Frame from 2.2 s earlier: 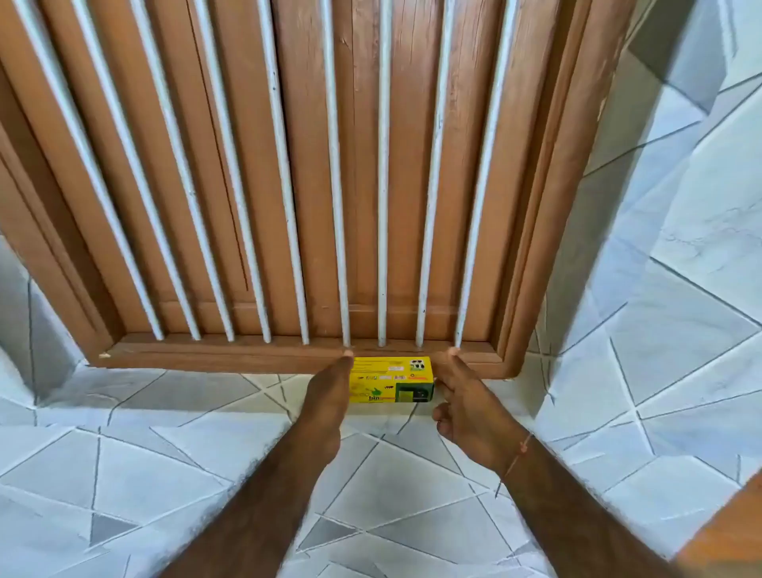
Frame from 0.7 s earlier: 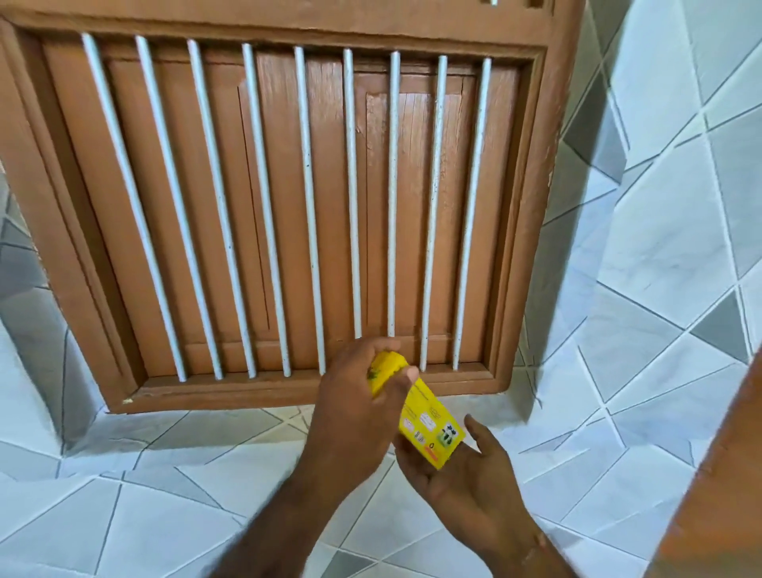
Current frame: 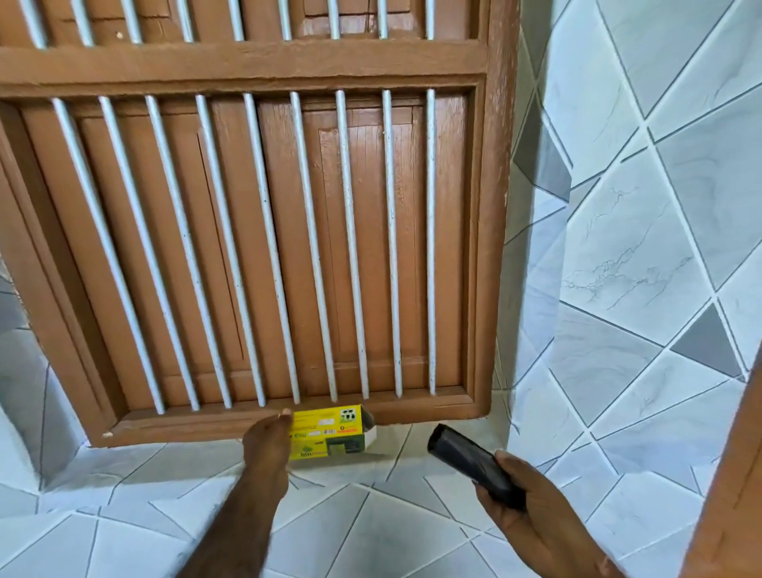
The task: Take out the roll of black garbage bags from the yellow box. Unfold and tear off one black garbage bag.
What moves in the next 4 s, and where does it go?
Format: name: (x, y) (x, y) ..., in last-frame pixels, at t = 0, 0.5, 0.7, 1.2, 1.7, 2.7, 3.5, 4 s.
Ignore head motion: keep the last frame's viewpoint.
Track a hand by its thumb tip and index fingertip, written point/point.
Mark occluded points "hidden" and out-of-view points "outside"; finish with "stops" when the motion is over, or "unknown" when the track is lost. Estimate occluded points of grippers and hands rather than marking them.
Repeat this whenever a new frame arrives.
yellow cardboard box: (326, 433) (289, 454) stops
roll of black garbage bags: (479, 466) (442, 484) (421, 494) (415, 493) (435, 542) (438, 479) (453, 498) (461, 479)
single black garbage bag: hidden hidden hidden hidden (380, 483) (366, 509) (367, 519) (348, 518)
left hand: (295, 408)/(296, 426) (368, 415)/(365, 409) (436, 493)/(425, 454) (408, 460)/(409, 476) (346, 420)/(353, 449) (331, 444)/(351, 404) (351, 433)/(348, 451) (333, 452)/(335, 448)
right hand: (491, 456)/(488, 453) (450, 474)/(468, 434) (425, 481)/(447, 424) (409, 467)/(391, 458) (407, 508)/(401, 496) (400, 473)/(406, 437) (415, 490)/(413, 458) (437, 467)/(420, 429)

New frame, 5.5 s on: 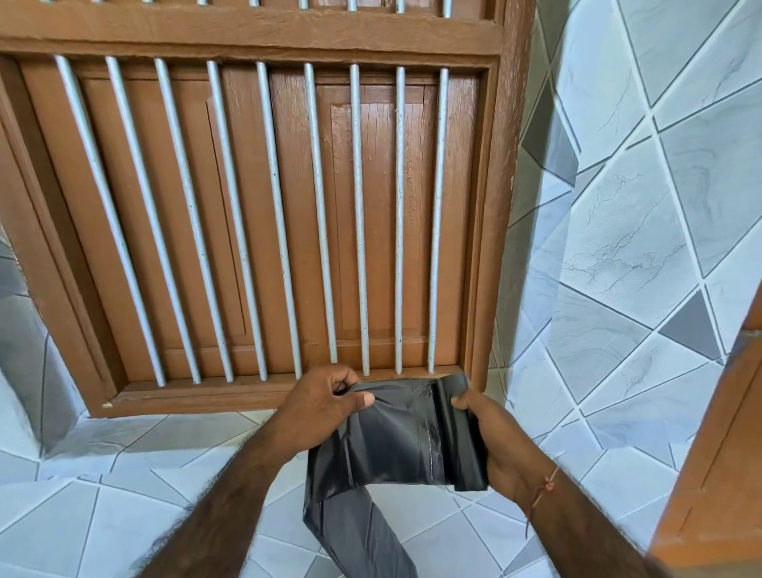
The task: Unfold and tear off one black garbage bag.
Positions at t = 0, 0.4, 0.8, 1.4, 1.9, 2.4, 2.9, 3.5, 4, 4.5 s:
yellow cardboard box: (335, 390) (335, 390) (335, 390) (335, 390) (335, 390) (344, 392) (359, 376) (341, 382) (353, 401) (363, 409)
roll of black garbage bags: (464, 434) (458, 432) (458, 424) (439, 405) (478, 398) (433, 404) (443, 359) (432, 373) (435, 375) (429, 395)
single black garbage bag: (369, 462) (409, 485) (411, 479) (405, 474) (331, 478) (330, 512) (329, 487) (325, 486) (331, 496) (343, 495)
left hand: (376, 392)/(369, 400) (413, 407)/(413, 412) (416, 391)/(407, 416) (392, 384)/(392, 402) (326, 391)/(329, 408) (337, 412)/(341, 375) (357, 422)/(352, 382) (352, 424)/(338, 380) (362, 435)/(346, 389) (377, 436)/(361, 391)
right hand: (446, 402)/(437, 407) (419, 389)/(417, 387) (430, 372)/(430, 377) (410, 367)/(412, 373) (463, 345)/(465, 366) (430, 398)/(436, 368) (450, 350)/(450, 331) (436, 358)/(447, 351) (438, 360)/(450, 359) (425, 388)/(434, 382)

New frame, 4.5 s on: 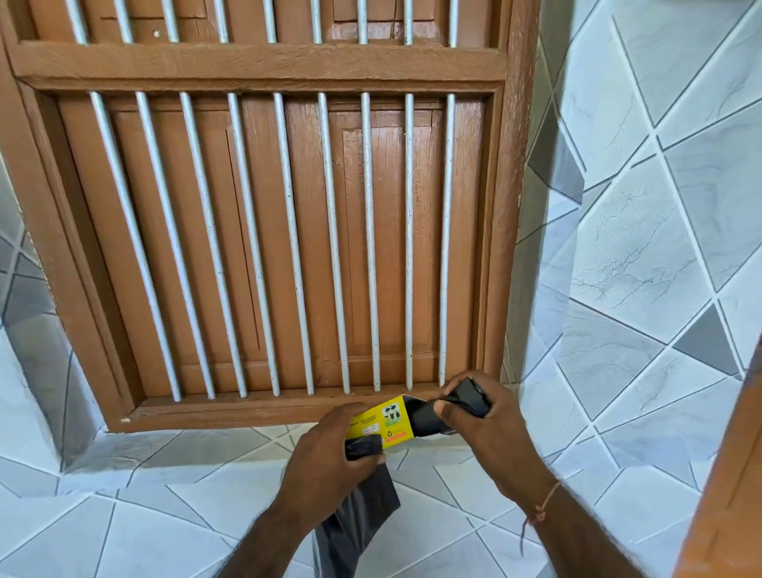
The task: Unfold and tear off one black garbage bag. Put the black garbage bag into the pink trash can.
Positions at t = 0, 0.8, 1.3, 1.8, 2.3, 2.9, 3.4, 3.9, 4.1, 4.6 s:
yellow cardboard box: (380, 427) (376, 425) (375, 412) (383, 415) (390, 412) (393, 402) (427, 424) (408, 415) stops
roll of black garbage bags: (441, 411) (406, 416) (404, 397) hidden hidden hidden hidden hidden hidden hidden
single black garbage bag: (356, 512) (361, 510) (364, 503) (370, 501) (367, 501) (374, 493) (335, 487) (311, 482) (308, 447) (323, 448)
left hand: (389, 453)/(372, 407) (389, 454)/(369, 409) (390, 440)/(368, 399) (399, 441)/(378, 400) (402, 433)/(377, 391) (407, 426)/(379, 388) (326, 404)/(321, 418) (276, 390)/(287, 408) (273, 363)/(282, 369) (271, 313)/(294, 320)
right hand: (436, 404)/(445, 398) (422, 401)/(416, 410) (425, 391)/(435, 376) (410, 405)/(422, 394) (416, 400)/(424, 399) (408, 405)/(416, 389) (447, 410)/(451, 408) (382, 410)/(396, 404) (301, 551)/(309, 513) (364, 543)/(358, 558)

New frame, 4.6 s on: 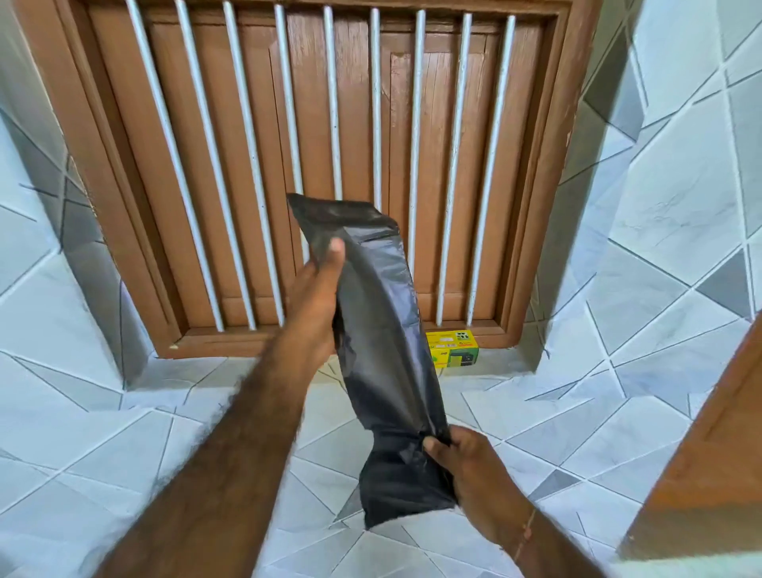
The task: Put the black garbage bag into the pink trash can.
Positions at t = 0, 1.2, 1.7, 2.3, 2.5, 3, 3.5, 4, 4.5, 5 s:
single black garbage bag: (388, 364) outside hidden hidden outside outside outside outside outside outside
left hand: (345, 238)/(357, 249) outside unknown
right hand: (421, 443)/(416, 454) outside unknown

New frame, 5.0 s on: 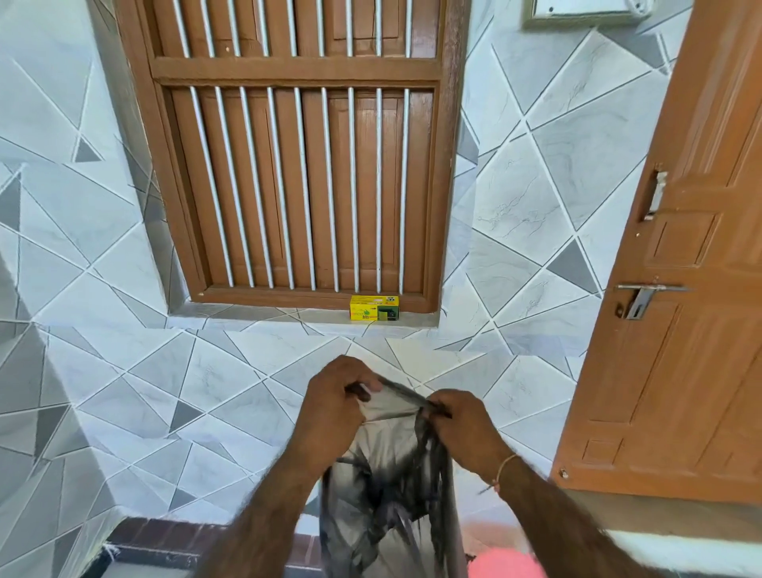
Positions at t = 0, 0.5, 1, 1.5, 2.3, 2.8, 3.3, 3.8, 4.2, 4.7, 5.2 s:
single black garbage bag: (391, 483) (405, 454) (479, 432) (507, 434) (465, 512) (492, 530) (473, 508) (456, 495) (448, 493) (439, 526) (526, 545)
left hand: (341, 405)/(374, 391) (338, 418)/(313, 400) (368, 406)/(389, 391) (400, 399)/(401, 379) (371, 489)/(372, 466) (408, 512)/(394, 473) (383, 536)/(373, 489) (364, 505)/(366, 465) (363, 490)/(367, 450) (366, 509)/(378, 462) (458, 516)/(467, 497)
right hand: (435, 416)/(423, 421) (483, 424)/(471, 417) (605, 453)/(584, 413) (622, 444)/(627, 441) (581, 543)/(577, 523) (596, 543)/(591, 517) (573, 549)/(573, 517) (547, 515)/(550, 493) (529, 506)/(538, 493) (500, 551)/(500, 523) (593, 563)/(617, 549)

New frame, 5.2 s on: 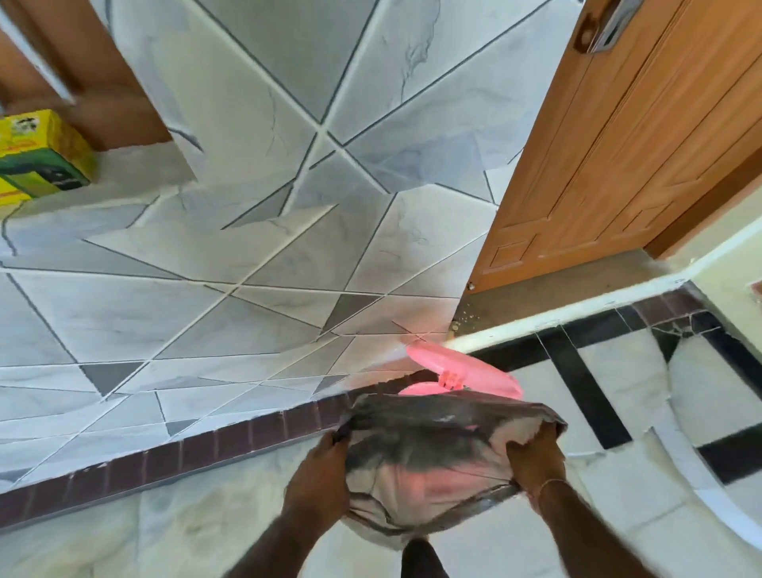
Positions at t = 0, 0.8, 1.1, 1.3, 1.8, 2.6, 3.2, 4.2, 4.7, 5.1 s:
single black garbage bag: (436, 465) (439, 438) (428, 445) (431, 435) (428, 452) (441, 409) (432, 430) (433, 440) (431, 443) (432, 434)
left hand: (342, 468)/(354, 426) (415, 450)/(422, 424) (405, 442)/(405, 415) (390, 433)/(386, 405) (377, 460)/(368, 432) (392, 386)/(406, 366) (377, 424)/(381, 411) (393, 426)/(391, 405) (384, 432)/(382, 415) unknown
right hand: (515, 453)/(540, 418) (443, 469)/(452, 427) (451, 469)/(462, 441) (475, 455)/(492, 423) (485, 486)/(504, 444) (503, 437)/(507, 407) (481, 475)/(493, 439) (435, 496)/(465, 491) (483, 478)/(505, 461) (497, 432)/(499, 440)

